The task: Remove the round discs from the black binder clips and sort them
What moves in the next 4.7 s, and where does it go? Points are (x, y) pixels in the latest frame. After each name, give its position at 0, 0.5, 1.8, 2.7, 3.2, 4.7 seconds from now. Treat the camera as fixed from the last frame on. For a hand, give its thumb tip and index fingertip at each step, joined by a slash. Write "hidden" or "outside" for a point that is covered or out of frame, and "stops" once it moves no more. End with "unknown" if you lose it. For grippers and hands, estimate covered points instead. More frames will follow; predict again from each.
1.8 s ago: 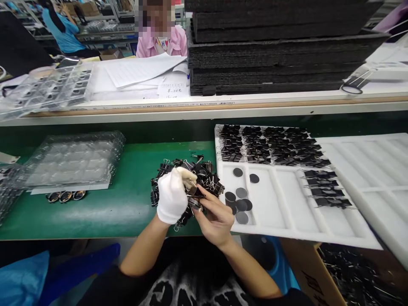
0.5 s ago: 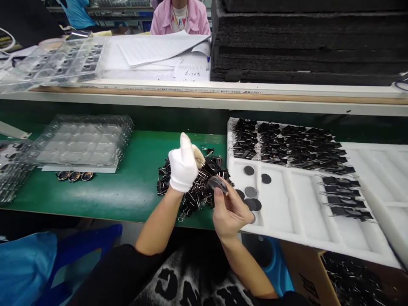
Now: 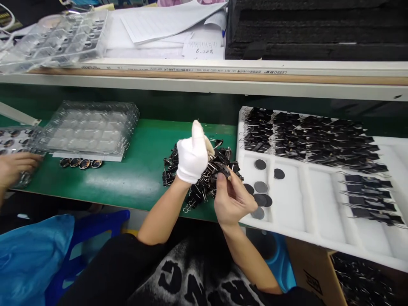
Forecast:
round case with dark disc and binder clips: (222, 171) (230, 173) (266, 170) (247, 182) (252, 188) (177, 134)
black binder clip: hidden hidden hidden (219, 178) (211, 183) (169, 138)
left hand: (198, 126)/(214, 153) (215, 137)/(218, 161) (236, 141)/(233, 132) (220, 182)/(203, 179) (213, 186)/(196, 186) (159, 115)/(156, 118)
right hand: (220, 176)/(227, 167) (227, 176)/(231, 168) (279, 176)/(258, 167) (241, 184)/(238, 178) (245, 191)/(235, 181) (179, 140)/(174, 132)

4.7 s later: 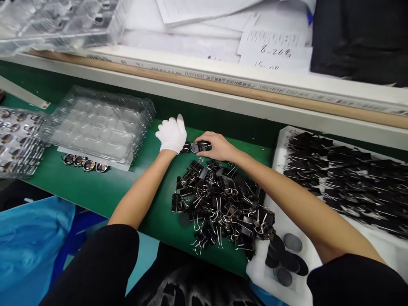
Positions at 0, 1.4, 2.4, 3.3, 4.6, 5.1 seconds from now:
round case with dark disc and binder clips: (197, 147) (195, 138) (308, 279) (307, 279) outside outside
black binder clip: (186, 148) (186, 140) (324, 293) (325, 293) outside hidden
left hand: (179, 119)/(175, 121) (171, 115)/(185, 125) outside outside (174, 196)/(163, 206) (63, 168)/(55, 163)
right hand: (198, 154)/(194, 143) (193, 141)/(191, 137) outside outside outside unknown

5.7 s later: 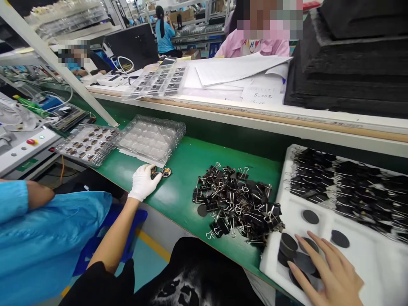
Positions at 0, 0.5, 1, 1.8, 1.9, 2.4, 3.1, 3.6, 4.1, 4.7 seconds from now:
shiny round metal case: (166, 172) (191, 166) (204, 157) (205, 159) (205, 159) (207, 160) (210, 158) stops
dark round disc: hidden hidden (290, 246) (206, 155) (205, 156) (207, 159) (210, 157) (211, 161) stops
black binder clip: hidden hidden hidden hidden hidden (216, 166) (220, 158) stops
left hand: (160, 174)/(155, 166) (194, 169)/(191, 162) (208, 162)/(203, 155) (207, 165)/(204, 157) (207, 165)/(203, 158) (206, 165)/(205, 157) (212, 162)/(208, 156) (212, 165)/(206, 159) (216, 164)/(211, 158) (216, 163)/(212, 156)
right hand: (295, 261)/(296, 237) (294, 218)/(285, 206) (289, 247)/(283, 232) (207, 155)/(207, 153) (206, 157)/(207, 155) (215, 163)/(220, 164) (212, 135)/(216, 135) (218, 137)/(217, 138) stops

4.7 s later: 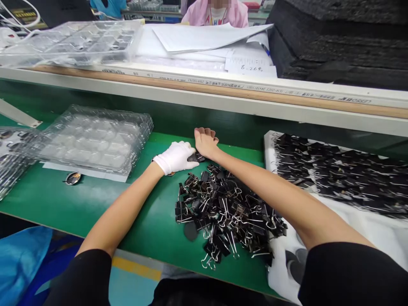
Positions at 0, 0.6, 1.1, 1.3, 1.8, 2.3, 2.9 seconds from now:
left hand: (197, 163)/(191, 155) (195, 152)/(182, 150) (186, 160)/(184, 148) (191, 162)/(187, 150) (194, 164)/(188, 154) (196, 164)/(186, 155) (201, 164)/(191, 155)
right hand: (196, 130)/(194, 132) (210, 153)/(200, 154) (208, 162)/(203, 160) (207, 149)/(213, 154) (198, 125)/(200, 130) (203, 131)/(202, 135) (207, 132)/(206, 135)

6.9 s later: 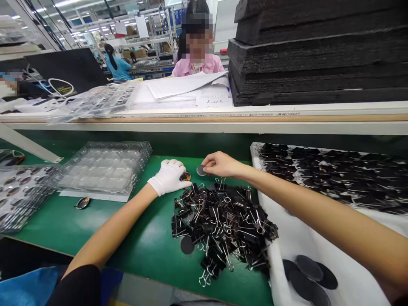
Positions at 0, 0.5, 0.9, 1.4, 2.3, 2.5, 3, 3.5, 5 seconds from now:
shiny round metal case: (186, 177) (192, 174) (193, 174) (193, 174) (204, 174) (204, 174) (200, 173) (197, 172) (207, 163)
dark round disc: (201, 170) (193, 172) (193, 173) (192, 173) (204, 173) (204, 174) (200, 172) (197, 171) (208, 161)
black binder clip: hidden hidden (221, 186) (209, 173) (211, 174) (210, 173) (197, 169) hidden hidden
black binder clip: hidden hidden hidden hidden hidden hidden hidden (210, 172) (212, 160)
left hand: (191, 183)/(184, 173) (198, 180)/(189, 170) (199, 179)/(191, 171) (194, 180)/(196, 168) (211, 179)/(201, 172) (210, 179)/(200, 172) (196, 174)/(201, 163) (196, 178)/(194, 165) (208, 161)/(206, 167)
right hand: (205, 170)/(202, 169) (194, 173)/(197, 172) (222, 180)/(221, 178) (208, 170)/(213, 166) (210, 152)/(210, 153) (209, 152)/(210, 153) (193, 188)/(202, 188) (211, 166)/(214, 169) (209, 150)/(205, 153)

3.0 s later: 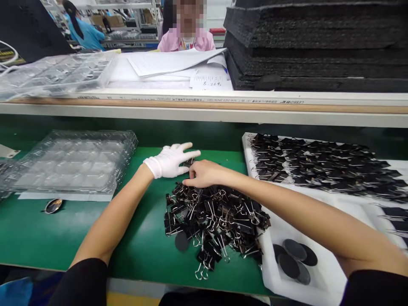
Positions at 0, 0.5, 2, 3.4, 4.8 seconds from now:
shiny round metal case: (193, 166) (189, 164) (201, 155) (381, 200) hidden
dark round disc: (193, 165) (189, 164) (202, 153) (382, 199) hidden
black binder clip: hidden (203, 164) (206, 152) (407, 206) hidden
left hand: (188, 168)/(193, 155) (188, 171)/(185, 158) (203, 154)/(199, 159) (221, 169)/(219, 165) (187, 176)/(189, 165)
right hand: (186, 183)/(196, 183) (204, 158)/(207, 162) (203, 141)/(198, 144) (381, 206)/(376, 195) (279, 195)/(278, 190)

